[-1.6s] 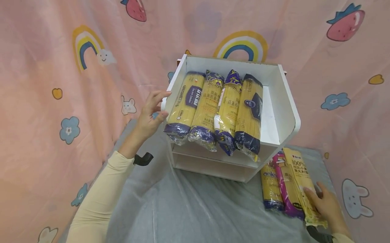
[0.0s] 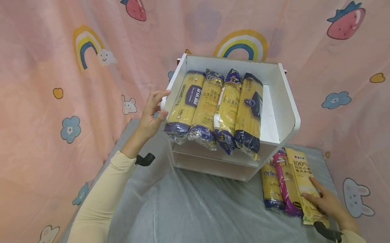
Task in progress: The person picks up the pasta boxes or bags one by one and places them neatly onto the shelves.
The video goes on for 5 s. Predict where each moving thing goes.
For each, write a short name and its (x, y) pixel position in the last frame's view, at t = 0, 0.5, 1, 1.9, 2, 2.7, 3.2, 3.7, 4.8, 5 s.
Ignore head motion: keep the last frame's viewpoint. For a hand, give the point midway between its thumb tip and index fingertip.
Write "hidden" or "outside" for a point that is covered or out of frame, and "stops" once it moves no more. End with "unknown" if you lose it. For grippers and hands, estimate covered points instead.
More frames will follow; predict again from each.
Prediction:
pale yellow pasta bag labeled 100%: (306, 185) (307, 185) (308, 186) (315, 182) (319, 179) (332, 163) (340, 154) (348, 144) (338, 123) (331, 118)
right hand: (311, 181) (311, 182) (312, 183) (322, 181) (325, 179) (342, 166) (356, 159) (364, 149) (360, 128) (354, 122)

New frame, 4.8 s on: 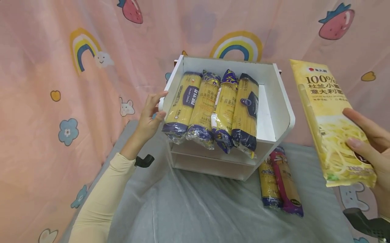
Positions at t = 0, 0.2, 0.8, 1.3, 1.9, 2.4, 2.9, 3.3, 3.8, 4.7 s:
pale yellow pasta bag labeled 100%: (330, 120) (324, 116) (298, 108) (275, 112) (257, 131) (249, 144) (242, 163) (238, 173) (236, 179) (228, 171)
right hand: (351, 125) (346, 120) (322, 110) (303, 125) (289, 142) (284, 153) (274, 166) (267, 174) (260, 179) (251, 176)

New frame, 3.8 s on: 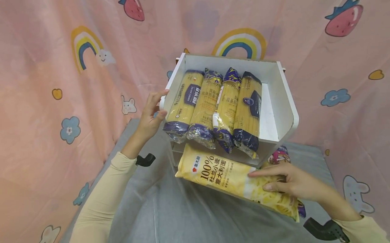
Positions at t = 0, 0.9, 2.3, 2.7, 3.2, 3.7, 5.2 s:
pale yellow pasta bag labeled 100%: (237, 180) (230, 171) (215, 160) (213, 155) (207, 151) (200, 149) (196, 147)
right hand: (262, 180) (253, 176) (224, 180) (219, 176) (211, 172) (203, 171) (227, 167)

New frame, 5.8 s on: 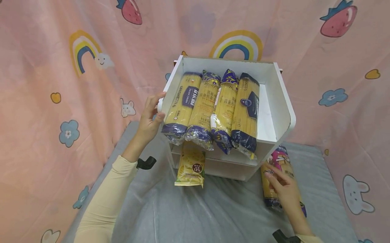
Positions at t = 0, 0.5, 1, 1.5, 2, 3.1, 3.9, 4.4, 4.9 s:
magenta-edged spaghetti bag: (288, 178) (288, 178) (289, 180) (288, 180) (290, 180) (297, 170) (322, 130) (327, 105) (300, 104)
right hand: (271, 168) (296, 173) (296, 179) (296, 180) (295, 181) (304, 172) (336, 140) (347, 118) (327, 111)

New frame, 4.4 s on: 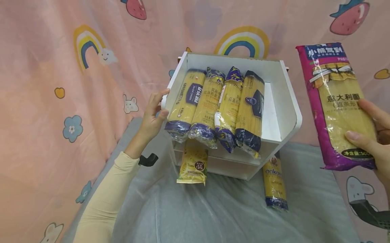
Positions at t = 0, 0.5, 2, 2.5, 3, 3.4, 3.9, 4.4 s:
magenta-edged spaghetti bag: (338, 105) (310, 103) (228, 144) (225, 144) (227, 159) (223, 173) (224, 169) (225, 165)
right hand: (356, 119) (336, 112) (260, 158) (255, 159) (257, 166) (247, 179) (246, 175) (240, 176)

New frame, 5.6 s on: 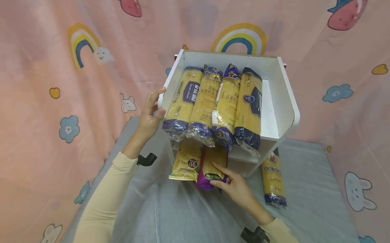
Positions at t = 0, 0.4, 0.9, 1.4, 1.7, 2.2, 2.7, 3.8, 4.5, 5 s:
navy and yellow Ankara spaghetti bag: (272, 174) (272, 174) (272, 174) (272, 174) (272, 173) (271, 172) (270, 170) (293, 159) (320, 130) (330, 104)
right hand: (217, 171) (220, 168) (262, 177) (284, 177) (283, 179) (278, 178) (278, 177) (301, 165) (334, 145) (351, 123)

